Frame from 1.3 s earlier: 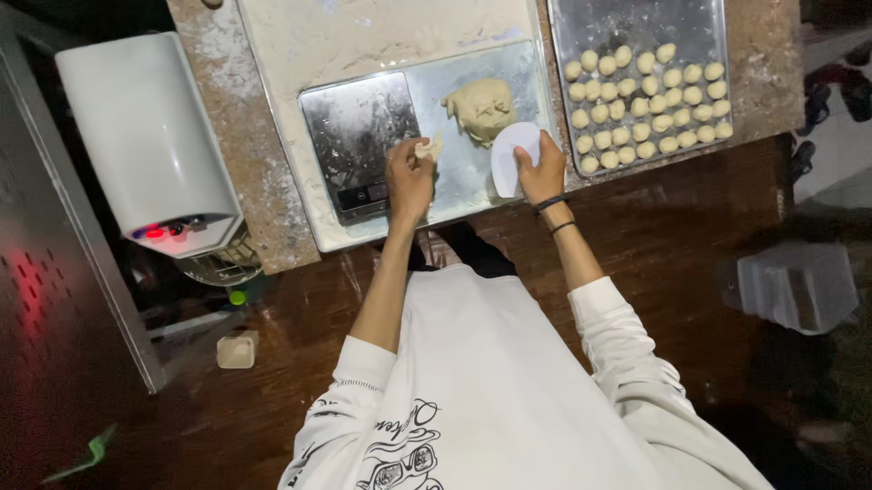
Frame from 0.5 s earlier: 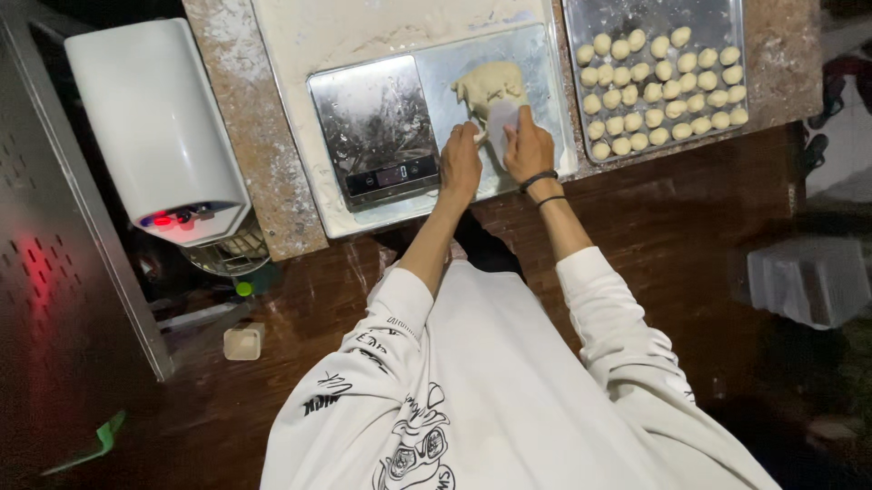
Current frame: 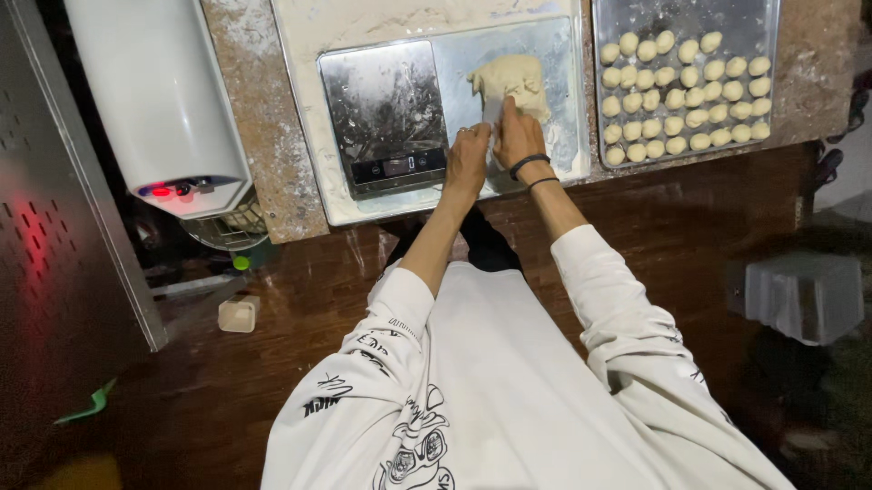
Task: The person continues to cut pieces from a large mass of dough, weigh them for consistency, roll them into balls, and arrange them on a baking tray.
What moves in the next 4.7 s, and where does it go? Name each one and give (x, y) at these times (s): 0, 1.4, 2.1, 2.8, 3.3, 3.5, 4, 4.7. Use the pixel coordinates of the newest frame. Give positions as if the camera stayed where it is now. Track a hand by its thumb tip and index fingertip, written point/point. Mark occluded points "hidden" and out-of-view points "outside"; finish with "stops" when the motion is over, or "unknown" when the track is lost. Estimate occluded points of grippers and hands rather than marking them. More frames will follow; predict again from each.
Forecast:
white plastic dough scraper: (493, 112) (519, 124) (491, 126) (488, 140) (496, 135) (494, 146) (505, 139) (490, 141)
left hand: (483, 155)/(489, 146) (367, 127)/(350, 122) (365, 127)/(352, 123) (420, 140)/(412, 132) (413, 146)/(413, 141) (371, 138)/(369, 130) (382, 130)/(381, 125) (392, 129)/(384, 114)
right hand: (498, 133)/(509, 111) (528, 126)/(539, 112) (505, 152)/(508, 131) (494, 139)/(500, 136) (505, 133)/(516, 138) (501, 142)/(513, 141) (515, 139)/(524, 135) (497, 144)/(510, 125)

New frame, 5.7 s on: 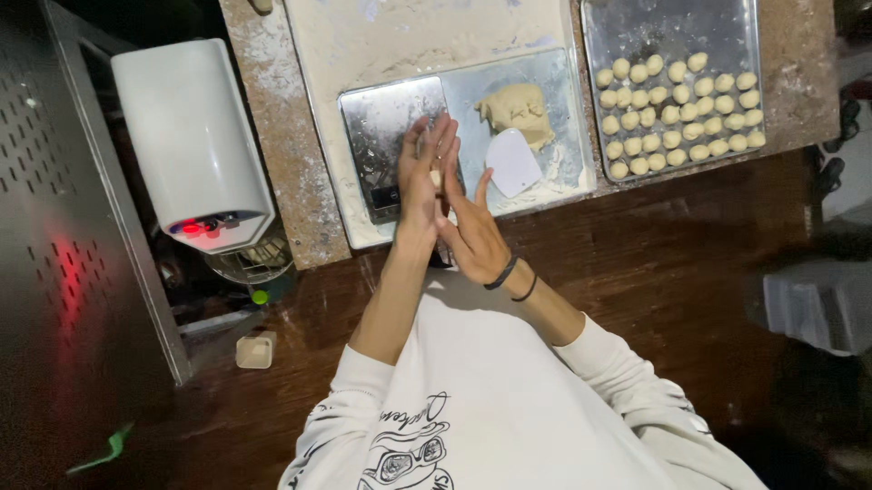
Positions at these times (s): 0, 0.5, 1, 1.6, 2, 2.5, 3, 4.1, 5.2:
white plastic dough scraper: (512, 162) (512, 162) (512, 162) (512, 162) (512, 162) (512, 162) (512, 162) (493, 160) (507, 171)
small dough ball: (436, 178) hidden hidden hidden hidden (401, 141) stops
left hand: (419, 142)/(425, 125) (410, 192)/(466, 152) (361, 177)/(414, 130) (347, 218)/(345, 142) (309, 190)/(351, 135) (268, 222)/(306, 175) (282, 192)/(314, 165) (299, 187)/(328, 166) (525, 145)/(524, 121)
right hand: (441, 215)/(438, 164) (405, 259)/(399, 194) (392, 250)/(378, 181) (406, 191)/(397, 119) (380, 227)/(365, 175) (406, 156)/(392, 136) (469, 100)/(466, 99) (495, 178)/(522, 152) (525, 140)/(523, 139)

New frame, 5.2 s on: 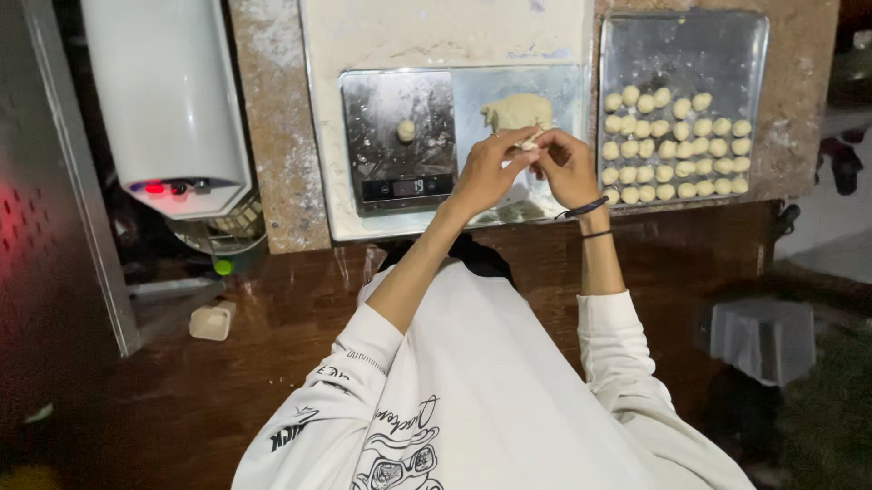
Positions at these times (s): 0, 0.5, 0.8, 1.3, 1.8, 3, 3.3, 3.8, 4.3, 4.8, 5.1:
small dough ball: (406, 129) (406, 129) (406, 129) (406, 129) hidden hidden hidden hidden (412, 195) (391, 141) (389, 144)
left hand: (534, 163)/(537, 138) (548, 134)/(548, 125) (540, 139)/(549, 130) (471, 154)/(466, 147) (336, 206)/(336, 205) (373, 161)/(413, 130) (350, 161)/(410, 121) (341, 194)/(401, 153) (256, 215)/(308, 153) (226, 223)/(284, 174) (245, 219)/(294, 185)
right hand: (533, 156)/(531, 154) (584, 158)/(582, 160) (590, 166)/(583, 174) (492, 151)/(495, 147) (410, 144)/(415, 136) (384, 219)/(385, 149) (391, 227)/(393, 141) (395, 245)/(394, 176) (401, 202)/(399, 186) (400, 144)/(403, 119) (480, 86)/(479, 81)

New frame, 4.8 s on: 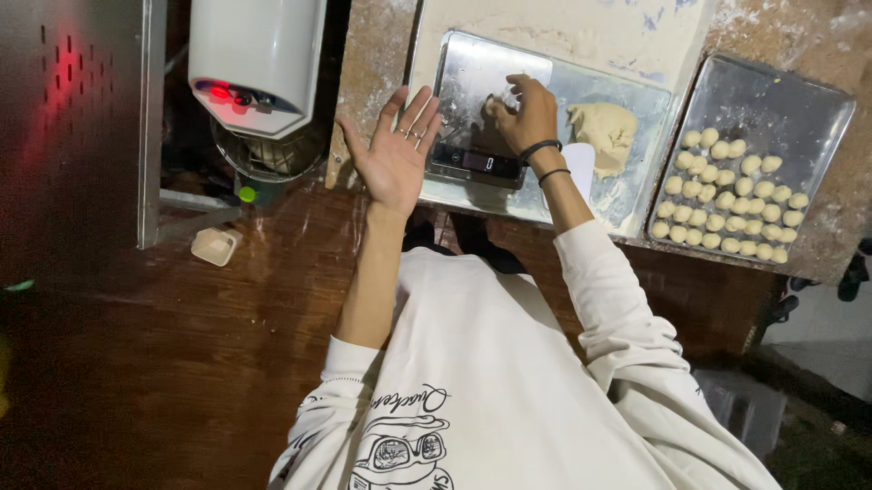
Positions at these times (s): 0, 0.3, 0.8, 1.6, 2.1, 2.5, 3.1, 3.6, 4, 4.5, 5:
white plastic dough scraper: (578, 169) (578, 169) (578, 169) (578, 169) (578, 169) (578, 169) (577, 169) (626, 136) (616, 133) (579, 149) (584, 149)
small dough ball: (493, 105) (497, 105) (497, 105) (757, 169) (816, 171) (795, 168) stops
left hand: (341, 127)/(409, 97) (353, 130)/(405, 114) (358, 135)/(402, 119) (494, 152)/(511, 147) (606, 172)/(603, 167) (598, 179)/(596, 172) (539, 162)/(546, 157) (507, 132)/(516, 130) (484, 126)/(494, 126) (530, 132)/(540, 133) (571, 169)/(573, 168)
right hand: (499, 111)/(511, 87) (619, 70)/(621, 64) (515, 131)/(504, 95) (741, 174)/(751, 162) (826, 173)/(838, 162) (837, 171)/(861, 162) (579, 193)/(623, 169) (650, 163)/(650, 153) (636, 149)/(641, 146) (599, 165)/(595, 148) (600, 174)/(601, 151)

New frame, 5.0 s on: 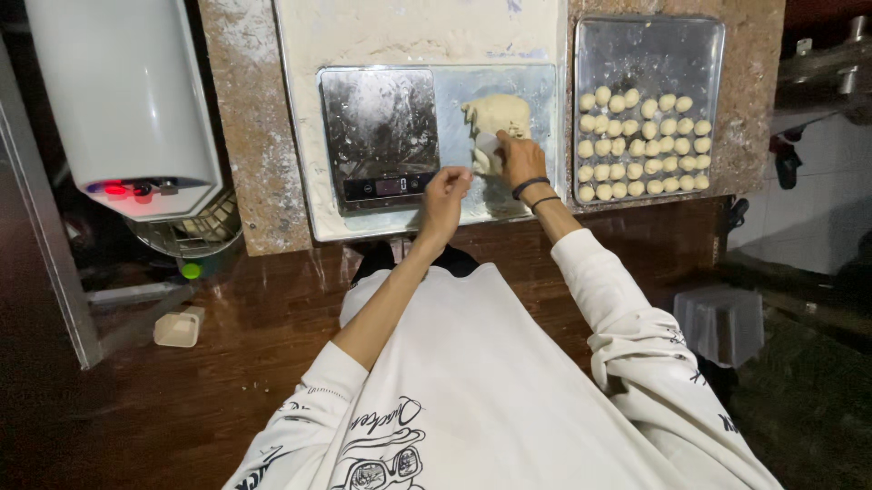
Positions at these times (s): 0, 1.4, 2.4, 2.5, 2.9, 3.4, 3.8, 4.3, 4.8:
white plastic dough scraper: (488, 147) (502, 154) (499, 151) (503, 155) (544, 139) (531, 159) (508, 174) hidden hidden
small dough ball: (481, 162) hidden (387, 123) (390, 138) (383, 145) (382, 140) (395, 141) (457, 153) (448, 150)
left hand: (467, 182)/(470, 180) (487, 177)/(487, 174) (393, 153)/(382, 120) (389, 152)/(382, 122) (365, 151)/(359, 142) (387, 163)/(371, 135) (400, 160)/(391, 142) (464, 165)/(458, 149) (462, 166)/(455, 149)
right hand: (505, 170)/(499, 149) (515, 167)/(524, 164) (508, 168)/(517, 165) (512, 172)/(521, 169) (552, 153)/(562, 152) (541, 172)/(552, 168) (520, 182)/(535, 176) (463, 179)/(462, 148) (471, 171)/(464, 158)

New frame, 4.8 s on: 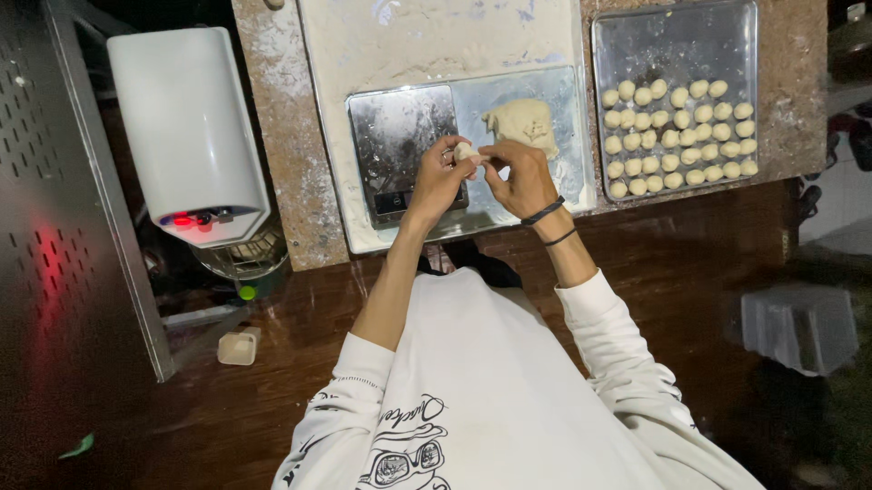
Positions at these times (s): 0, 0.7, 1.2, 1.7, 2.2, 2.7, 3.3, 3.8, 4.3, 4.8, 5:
small dough ball: (465, 152) (408, 139) (414, 148) (413, 149) (413, 149) (413, 135) hidden hidden hidden hidden hidden
left hand: (480, 166)/(472, 151) (425, 158)/(407, 136) (429, 158)/(415, 142) (397, 154)/(392, 153) (419, 161)/(405, 146) (427, 146)/(419, 139) (438, 141)/(482, 107) (420, 219)/(478, 141) (420, 180)/(504, 123) (449, 125)/(533, 79) (459, 133)/(542, 84)
right hand: (488, 169)/(480, 158) (533, 143)/(529, 134) (545, 134)/(551, 126) (545, 135)/(548, 125) (560, 139)/(566, 126) (545, 163)/(550, 149) (520, 168)/(529, 111) (506, 203)/(534, 122) (522, 278)/(535, 163) (579, 245)/(587, 148) (567, 204)/(574, 128)

